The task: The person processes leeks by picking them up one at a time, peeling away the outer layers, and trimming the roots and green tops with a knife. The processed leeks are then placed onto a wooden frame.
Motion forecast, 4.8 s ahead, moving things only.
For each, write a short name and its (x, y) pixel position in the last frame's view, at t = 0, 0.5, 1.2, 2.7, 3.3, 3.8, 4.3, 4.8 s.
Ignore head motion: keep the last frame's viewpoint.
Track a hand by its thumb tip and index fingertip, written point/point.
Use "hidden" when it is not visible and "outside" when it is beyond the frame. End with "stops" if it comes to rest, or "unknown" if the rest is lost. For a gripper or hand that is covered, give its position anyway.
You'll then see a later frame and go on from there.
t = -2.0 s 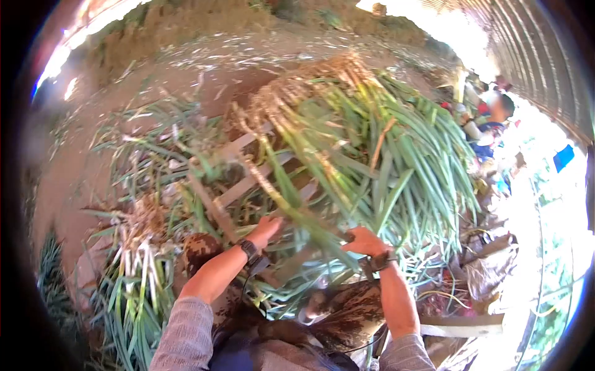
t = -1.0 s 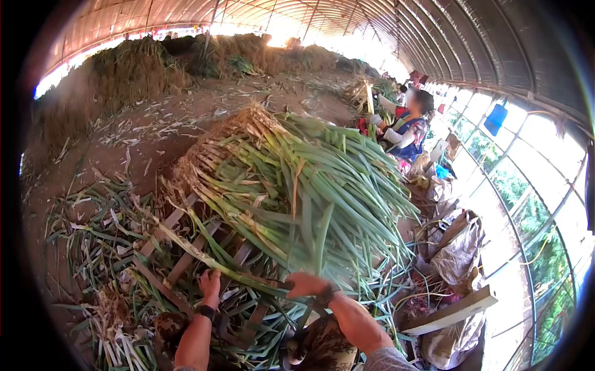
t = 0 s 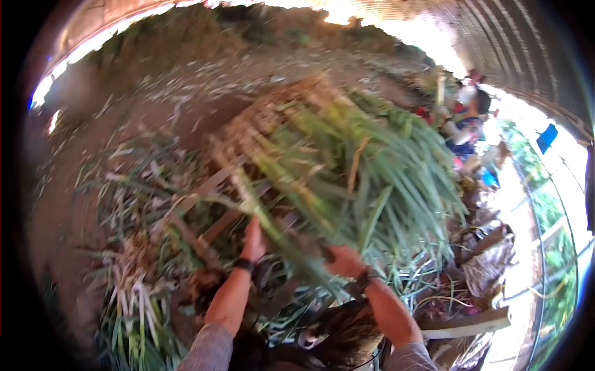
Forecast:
black-handled trimming tool: (321, 249) (302, 245) (292, 229) (295, 229) (304, 233) (301, 227) (293, 238) (290, 237)
thin curved leek: (260, 207) (260, 207) (260, 207) (260, 207) (257, 213) (266, 198) (257, 218) (257, 219)
left hand: (255, 212)/(264, 214) (251, 211)/(264, 213) (255, 222)/(259, 223) (153, 202)/(151, 213) (246, 179)/(240, 179) (259, 185)/(261, 181) (241, 192)/(246, 192) (244, 194)/(245, 193)
right hand: (325, 261)/(326, 252) (308, 254)/(310, 246) (292, 238)/(295, 225) (300, 241)/(304, 233) (309, 244)/(311, 235) (301, 236)/(303, 227) (296, 246)/(298, 235) (294, 246)/(295, 234)

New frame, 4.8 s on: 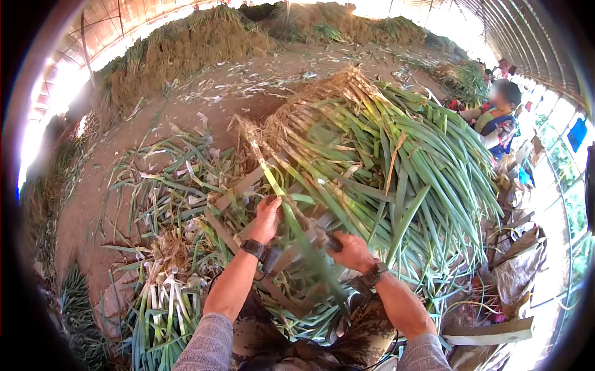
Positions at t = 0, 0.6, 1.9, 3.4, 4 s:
black-handled trimming tool: (325, 238) (328, 237) (329, 224) (321, 240) (333, 232)
thin curved leek: (292, 221) (301, 216) (288, 222) (97, 219) hidden
left hand: (279, 195)/(281, 194) (284, 201)/(285, 197) (276, 187)/(291, 200) (98, 207)/(101, 212) (498, 356)/(509, 314)
right hand: (329, 248)/(331, 236) (331, 247)/(332, 236) (328, 234)/(331, 218) (329, 254)/(327, 239) (335, 245)/(337, 234)

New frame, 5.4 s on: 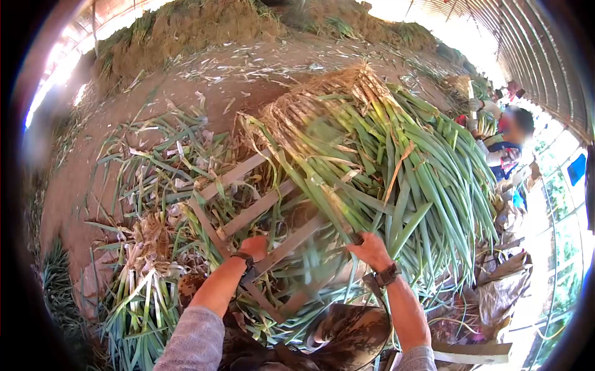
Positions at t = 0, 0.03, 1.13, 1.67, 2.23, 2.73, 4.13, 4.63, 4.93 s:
black-handled trimming tool: (351, 232) (352, 229) (375, 233) (334, 238) (320, 219) (346, 239) (382, 266) (379, 269) (375, 273)
small bunch of unpeeled leeks: (321, 190) (321, 190) (312, 180) (333, 203) stops
thick long leek: hidden hidden hidden hidden hidden (290, 210) (313, 220) (310, 228) (310, 226)
left hand: (267, 243)/(263, 241) (267, 242)/(263, 240) (312, 177)/(306, 179) (258, 193)/(259, 194) (246, 183)/(242, 187) (277, 206)/(274, 207) (288, 189)/(286, 192) (284, 191)/(285, 189) (285, 186)/(288, 182)
right hand: (349, 243)/(356, 240) (351, 241)/(358, 237) (373, 244)/(376, 236) (340, 247)/(345, 237) (324, 227)/(328, 217) (351, 248)/(356, 238) (391, 276)/(394, 270) (388, 281)/(389, 270) (381, 287)/(384, 270)

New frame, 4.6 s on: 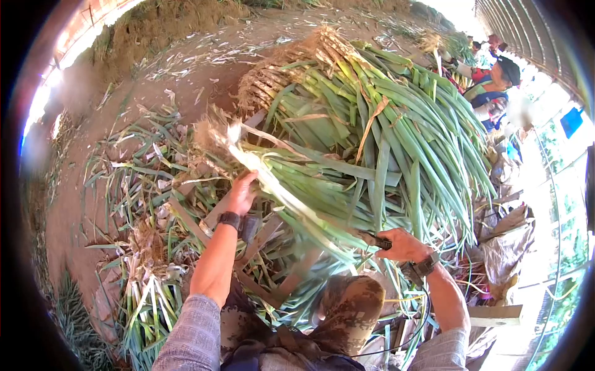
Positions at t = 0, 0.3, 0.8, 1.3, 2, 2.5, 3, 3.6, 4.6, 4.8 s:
black-handled trimming tool: (368, 238) (364, 243) (318, 210) (307, 207) (308, 206) (306, 223) (319, 223) (333, 225) (303, 212) (297, 207)
thick long leek: (290, 204) (287, 204) (277, 191) (275, 194) (286, 206) (284, 213) (280, 206) (305, 203) (277, 217) (273, 210)
left hand: (256, 171)/(257, 169) (254, 165)/(258, 160) (256, 166)/(259, 163) (249, 167)/(254, 163) (273, 184)/(278, 185) (270, 174)/(274, 179) (190, 140)/(188, 138) (196, 156)/(192, 166) (253, 173)/(257, 173) (253, 176)/(255, 175)
right hand: (379, 251)/(379, 238) (372, 258)/(374, 239) (325, 219)/(330, 208) (309, 220)/(314, 208) (310, 217)/(315, 202) (303, 233)/(309, 222) (316, 231)/(319, 223) (332, 230)/(337, 224) (302, 222)/(311, 208) (297, 217)/(309, 209)

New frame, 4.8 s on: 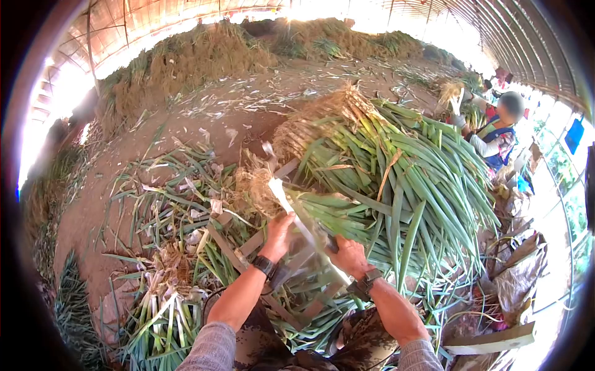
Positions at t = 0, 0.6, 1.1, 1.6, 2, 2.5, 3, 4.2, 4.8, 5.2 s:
black-handled trimming tool: (326, 239) (321, 247) (314, 251) (308, 261) (339, 264) (340, 259) (340, 252) (322, 234) (312, 231) (302, 229)
thick long leek: (309, 237) (302, 250) (284, 243) (239, 219) (71, 232) (105, 288) (136, 322) stops
left hand: (292, 212)/(293, 212) (260, 199)/(274, 206) (241, 189)/(265, 196) (180, 163)/(189, 170) unknown
right hand: (327, 247)/(336, 241) (321, 256)/(327, 246) (320, 259)/(323, 247) (323, 273)/(321, 261) (343, 276)/(347, 268) (347, 269)/(351, 263) (342, 260)/(348, 253) (319, 239)/(326, 231) (310, 237)/(318, 229) (306, 235)/(313, 228)

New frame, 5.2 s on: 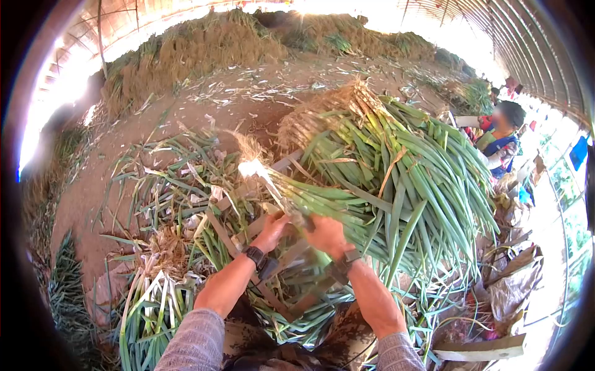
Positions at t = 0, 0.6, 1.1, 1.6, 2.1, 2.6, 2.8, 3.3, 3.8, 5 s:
black-handled trimming tool: (301, 219) (309, 236) (315, 248) (324, 254) (323, 250) (317, 252) (322, 249) (336, 251) (366, 253) (373, 272)
small bunch of unpeeled leeks: (316, 199) (316, 199) (316, 199) (316, 199) (316, 199) (316, 199) (316, 199) (316, 199) (316, 199) (331, 236)
leek with long green leaves: (291, 215) (279, 220) (263, 216) (274, 227) (276, 217) (226, 199) (155, 178) (128, 270) (149, 284) (149, 284)
left hand: (291, 211)/(293, 212) (257, 191)/(262, 196) (243, 183)/(247, 186) (264, 198)/(267, 202) (262, 191)/(262, 190) (188, 161)/(196, 165) (127, 131)/(134, 138) (119, 247)/(116, 248) (270, 213)/(270, 214) (319, 222)/(323, 224)
right hand: (305, 225)/(312, 219) (319, 246)/(320, 239) (327, 258)/(327, 251) (336, 262)/(336, 254) (332, 258)/(335, 250) (327, 260)/(328, 253) (331, 260)/(332, 253) (339, 260)/(344, 253) (362, 282)/(370, 280) (376, 280)/(383, 274)

